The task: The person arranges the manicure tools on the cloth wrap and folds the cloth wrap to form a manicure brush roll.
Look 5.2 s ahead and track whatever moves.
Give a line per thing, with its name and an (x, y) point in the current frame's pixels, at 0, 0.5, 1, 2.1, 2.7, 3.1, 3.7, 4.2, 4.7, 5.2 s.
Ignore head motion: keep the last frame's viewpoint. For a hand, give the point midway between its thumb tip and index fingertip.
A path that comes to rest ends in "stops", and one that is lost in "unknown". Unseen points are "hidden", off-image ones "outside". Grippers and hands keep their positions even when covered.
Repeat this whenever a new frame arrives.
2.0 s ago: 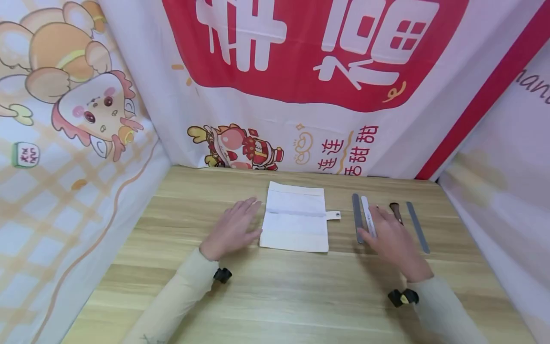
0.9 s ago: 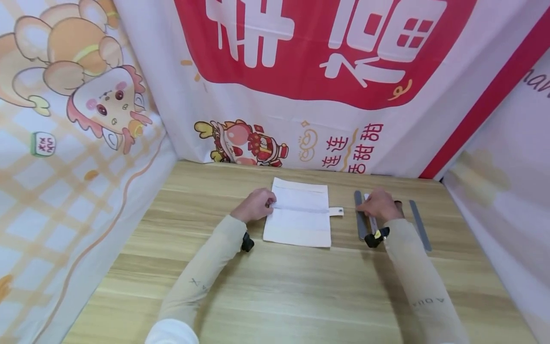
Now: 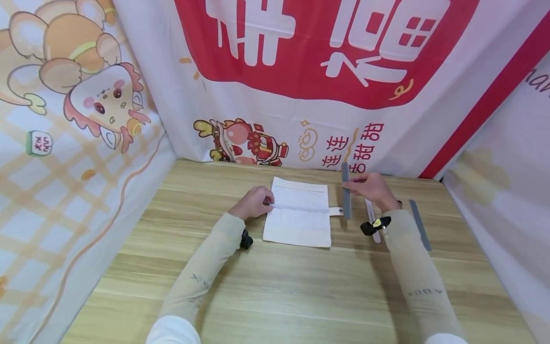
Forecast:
gray nail file: (346, 191) (311, 183) (290, 179) (287, 182) (280, 192) (279, 198) (277, 203) (276, 207) stops
right hand: (340, 185) (309, 176) (289, 174) (285, 177) (278, 187) (278, 193) (275, 197) (273, 200) (277, 199) (339, 196)

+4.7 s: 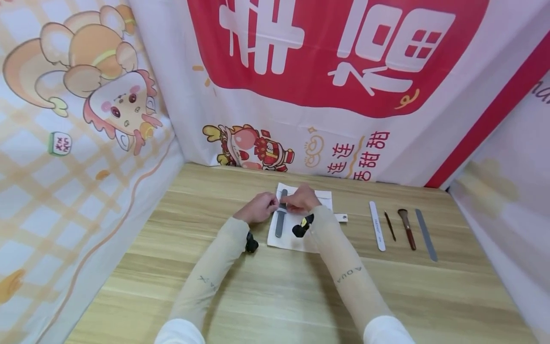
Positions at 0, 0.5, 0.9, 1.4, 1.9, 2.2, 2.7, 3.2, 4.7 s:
white nail file: (376, 226) (376, 226) (376, 226) (376, 226) (377, 224) (372, 215) (340, 191) (303, 184) (292, 208)
left hand: (274, 207) (280, 206) (287, 208) stops
right hand: (282, 203) (344, 201) (378, 214) (372, 221) (372, 222) (369, 211) (336, 186) (302, 181) (293, 201)

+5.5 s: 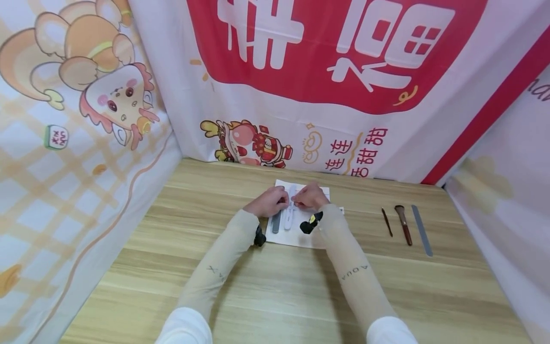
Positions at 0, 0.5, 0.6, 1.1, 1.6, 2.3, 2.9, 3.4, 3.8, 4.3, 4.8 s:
gray nail file: (422, 230) (422, 230) (422, 230) (422, 230) (422, 230) (422, 230) (424, 228) (419, 206) (382, 198) (326, 183) (313, 182)
left hand: (284, 206) (285, 206) (284, 206) (291, 205) (297, 210) stops
right hand: (289, 200) (291, 203) (293, 203) (339, 203) (411, 216) (418, 228) (421, 226) (411, 202) (375, 193) (324, 181) (312, 181)

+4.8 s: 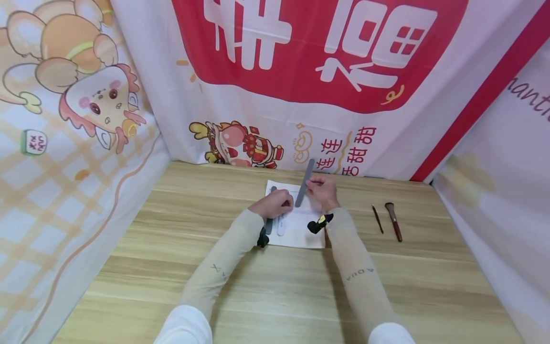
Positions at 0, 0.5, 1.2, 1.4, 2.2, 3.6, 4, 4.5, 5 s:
gray nail file: (304, 183) (297, 191) (295, 205) (295, 205) (294, 213) stops
thin dark red brush: (377, 220) (377, 220) (377, 220) (377, 220) (377, 220) (377, 220) (376, 219) (348, 196) (307, 191)
right hand: (303, 181) (295, 189) (295, 199) (294, 197) (294, 203) (374, 214) (369, 214) (342, 190) (303, 186)

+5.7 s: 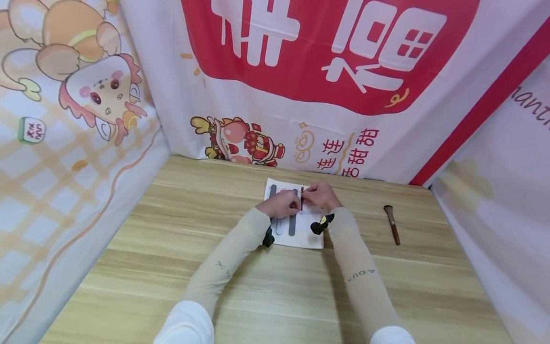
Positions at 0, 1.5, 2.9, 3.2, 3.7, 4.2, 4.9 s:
thin dark red brush: (302, 199) hidden (302, 217) stops
large fluffy brush with red-brown handle: (392, 225) (392, 225) (393, 224) (379, 213) (338, 192) (310, 186) (310, 191)

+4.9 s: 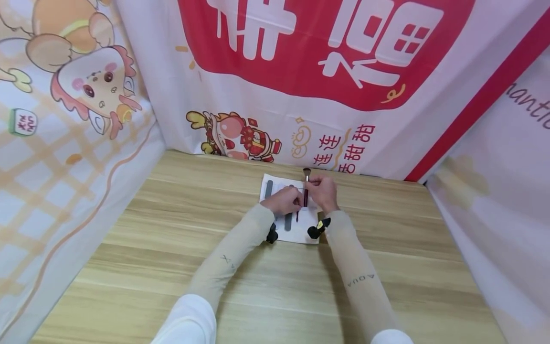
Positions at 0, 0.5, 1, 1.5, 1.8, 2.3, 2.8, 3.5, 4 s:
large fluffy brush with red-brown handle: (306, 187) (304, 196) (303, 199) (303, 206) stops
left hand: (296, 208) (296, 208) (296, 208) (296, 208) (296, 208) (297, 208) (280, 193) (268, 185) (267, 189)
right hand: (302, 182) (302, 192) (303, 191) (302, 196) (301, 197) (302, 197) (309, 191) (294, 248) (300, 250)

